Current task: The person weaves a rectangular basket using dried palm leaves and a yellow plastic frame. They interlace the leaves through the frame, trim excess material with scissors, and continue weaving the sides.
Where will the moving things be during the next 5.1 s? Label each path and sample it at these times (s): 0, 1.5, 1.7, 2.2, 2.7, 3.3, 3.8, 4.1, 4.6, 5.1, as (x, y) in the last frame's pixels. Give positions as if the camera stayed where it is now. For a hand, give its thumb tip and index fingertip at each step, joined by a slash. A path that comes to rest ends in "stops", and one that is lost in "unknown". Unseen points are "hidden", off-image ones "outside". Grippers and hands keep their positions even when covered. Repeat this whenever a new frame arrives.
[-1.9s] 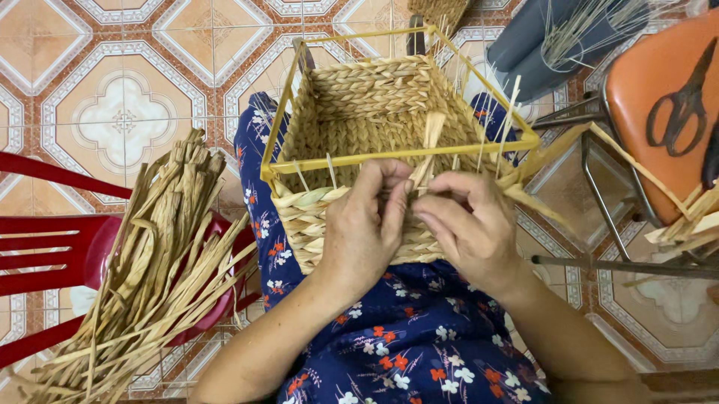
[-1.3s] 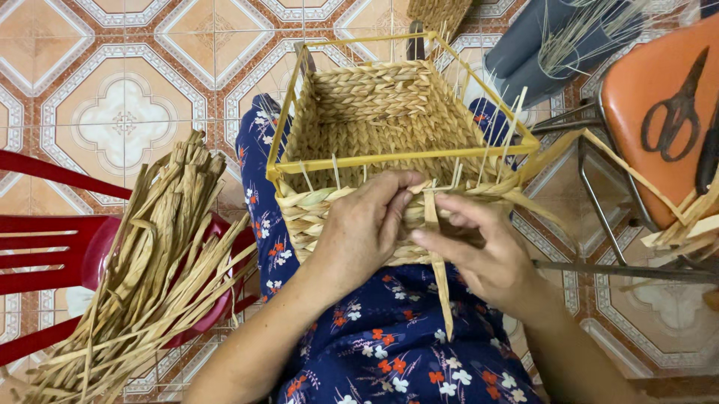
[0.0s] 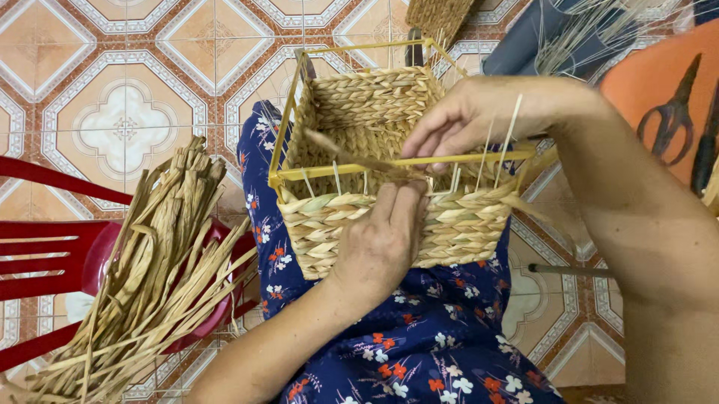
short dried leaf strip: (365, 160) (436, 139) (437, 139) (434, 148) (427, 162) (453, 221) (452, 248) (440, 223) (431, 158) (436, 172)
left hand: (422, 205)/(417, 186) (433, 196)/(432, 198) (437, 196)/(427, 184) (432, 199)/(422, 194) (425, 180)/(421, 195) (424, 177)/(421, 185) (425, 197)/(434, 185) (419, 221)/(441, 188) (427, 212)/(429, 178) (435, 196)/(421, 186)
right hand: (440, 161)/(409, 154) (447, 118)/(435, 127) (448, 134)/(432, 133) (444, 154)/(434, 149) (512, 84)/(504, 61) (479, 265)/(479, 259) (476, 335)/(483, 326) (441, 279)/(440, 270) (422, 60)/(400, 66) (433, 158)/(436, 163)

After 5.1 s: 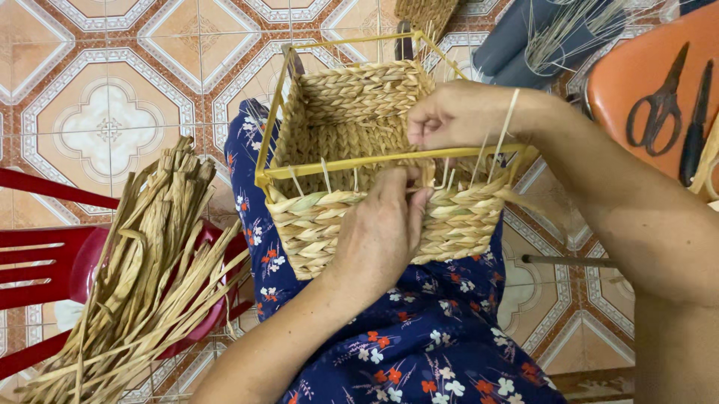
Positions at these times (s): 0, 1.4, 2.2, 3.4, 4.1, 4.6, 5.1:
short dried leaf strip: (427, 166) (426, 149) (434, 169) (469, 235) (440, 174) (450, 181) (442, 162)
left hand: (426, 190)/(412, 181) (418, 222)/(437, 192) (432, 203)/(429, 179) (423, 202)/(435, 185) (425, 213)/(434, 176) (442, 190)/(449, 182) (442, 187)/(450, 179)
right hand: (423, 152)/(427, 157) (432, 141)/(421, 137) (435, 159)/(424, 168) (519, 298)/(526, 294) (460, 132)/(453, 120) (480, 182)/(486, 170) (475, 169)/(496, 160)

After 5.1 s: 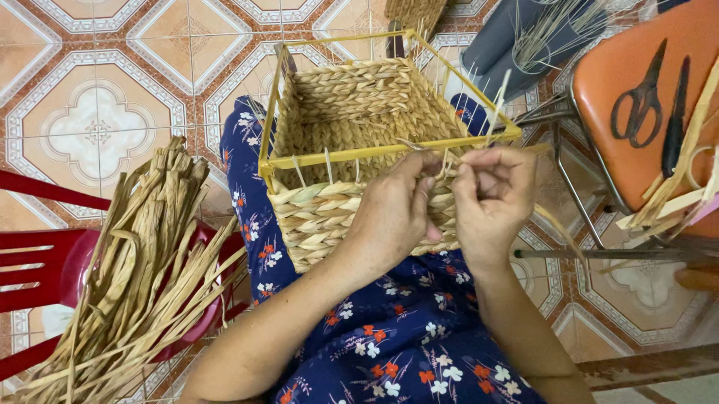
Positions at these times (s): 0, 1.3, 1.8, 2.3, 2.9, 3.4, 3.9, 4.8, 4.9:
woven basket with yellow frame: (377, 153) (370, 150) (372, 150) (377, 148) (379, 145) (390, 146) (386, 141) stops
short dried leaf strip: (433, 157) (460, 187) (468, 221) (435, 197) (442, 190) (456, 189) (453, 184) hidden hidden
left hand: (433, 181)/(441, 173) (365, 204)/(383, 178) (362, 230)/(382, 204) (377, 211)/(399, 178) (403, 197)/(418, 171) (421, 213)/(424, 183) (413, 191)/(413, 179) (426, 166)/(413, 178) (422, 131)/(420, 157)
right hand: (464, 163)/(485, 154) (475, 199)/(486, 191) (453, 217)/(463, 207) (427, 226)/(431, 217) (438, 228)/(441, 220) (453, 215)/(468, 205) (449, 211)/(460, 201) (425, 197)/(434, 189) (419, 193)/(429, 186)

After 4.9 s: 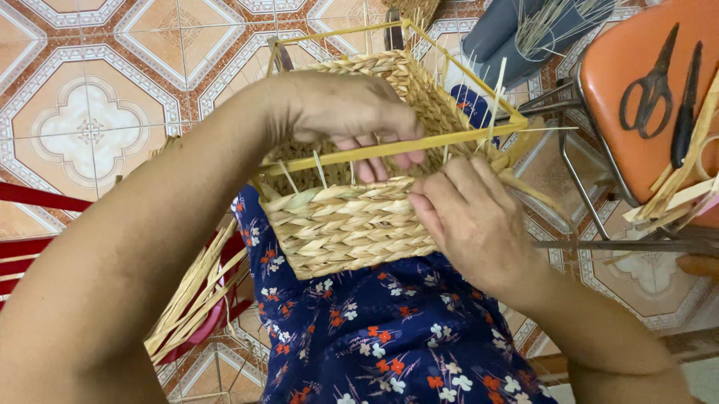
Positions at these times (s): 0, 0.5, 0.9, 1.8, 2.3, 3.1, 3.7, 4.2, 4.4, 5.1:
woven basket with yellow frame: (376, 150) (372, 152) (379, 152) (386, 154) (397, 149) (380, 152) (352, 142) (400, 134) (362, 152) (365, 141)
long dried leaf strip: (524, 137) (524, 137) (524, 137) (524, 137) hidden hidden hidden (367, 238) (356, 265) (360, 232)
medium dried leaf strip: (539, 196) (539, 196) (539, 196) (539, 196) (539, 196) (538, 176) (543, 93) (301, 90) (279, 152) (298, 157)
left hand: (415, 134)/(415, 160) (398, 183)/(411, 182) (377, 183)/(388, 179) (361, 150)/(388, 150) (441, 231)/(455, 220) (488, 181)/(492, 166) (466, 87)/(464, 83) (214, 132)/(211, 118) (226, 175)/(227, 159) (245, 171)/(239, 163)
right hand: (415, 199)/(425, 192) (420, 207)/(429, 196) (446, 199)/(454, 190) (441, 188)/(456, 172) (540, 167)/(537, 145) (546, 176)/(546, 168) (494, 172)/(491, 153) (550, 126)/(543, 99) (478, 162)/(482, 132) (476, 165)/(485, 141)

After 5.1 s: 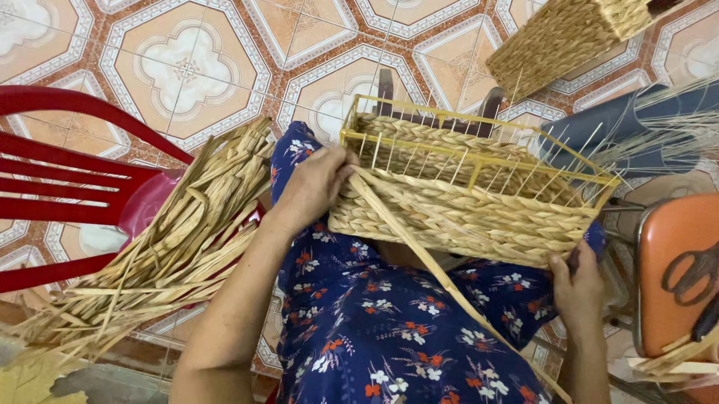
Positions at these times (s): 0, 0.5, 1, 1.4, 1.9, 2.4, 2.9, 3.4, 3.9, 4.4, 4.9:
woven basket with yellow frame: (466, 191) (473, 190) (466, 188) (474, 191) (473, 189) (471, 188) (471, 188) (476, 189) (470, 187) (470, 186) (476, 180)
long dried leaf strip: (444, 281) (449, 295) (464, 278) (439, 299) (537, 242) (542, 232) (423, 198) (449, 190) (518, 237) (398, 177) (438, 177)
medium dried leaf strip: (421, 189) (427, 202) (396, 162) (409, 178) (407, 208) (406, 243) (419, 211) (410, 199) (412, 159) (442, 169) (440, 228)
left hand: (352, 172)/(351, 162) (352, 161)/(357, 157) (367, 159)/(373, 156) (364, 146)/(369, 151) (375, 156)/(370, 151) (380, 155)/(378, 148) (387, 158)/(387, 156) (374, 153)/(374, 135) (396, 162)/(387, 155) (396, 155)/(390, 152) (412, 143)/(410, 137)
right hand: (551, 256)/(570, 238) (401, 183)/(393, 159) (415, 184)/(426, 162) (394, 244)/(384, 227) (411, 165)/(398, 151) (380, 190)/(376, 182) (434, 210)/(441, 197) (428, 224)/(437, 213) (431, 180)/(434, 173) (398, 177)/(398, 165) (442, 185)/(457, 188)

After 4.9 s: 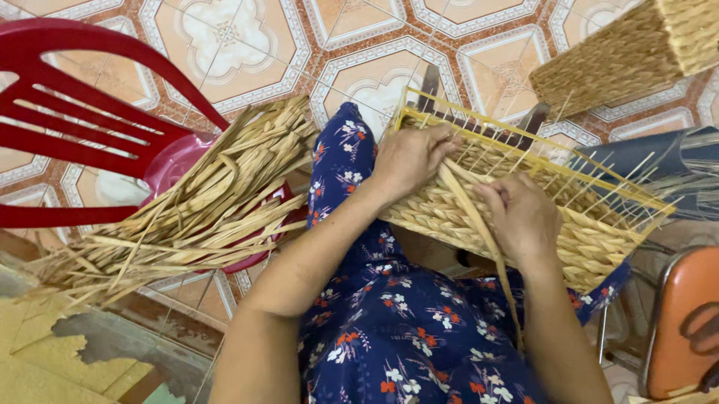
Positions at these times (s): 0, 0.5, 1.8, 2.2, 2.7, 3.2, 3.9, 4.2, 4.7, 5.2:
woven basket with yellow frame: (515, 191) (500, 186) (509, 199) (520, 200) (518, 195) (518, 193) (511, 196) (511, 197) (507, 196) (513, 198)
long dried leaf strip: (477, 182) (488, 192) (488, 192) (486, 194) (477, 181) (474, 180) (469, 179) (462, 179) (446, 191) (480, 259)
medium dried leaf strip: (485, 233) (480, 240) (480, 240) (499, 248) (492, 239) (483, 236) (470, 187) (585, 157) (603, 223) (505, 197)
thin dried leaf strip: hidden (226, 133) hidden (515, 206) (481, 168) (443, 156) hidden hidden hidden (470, 200)
left hand: (458, 143)/(457, 137) (245, 149)/(245, 140) (399, 178)/(405, 167) (443, 160)/(440, 155) (435, 159)/(433, 153) (432, 169)/(429, 166) (446, 160)/(451, 158) (452, 165)/(450, 155) (447, 164)/(442, 167) (457, 161)/(463, 163)
right hand: (478, 190)/(492, 195) (530, 216)/(527, 207) (649, 257)/(648, 257) (501, 228)/(504, 221) (503, 188)/(507, 183) (447, 165)/(453, 159) (472, 205)/(480, 197) (476, 188)/(479, 178) (448, 182)/(450, 173) (508, 208)/(526, 204)

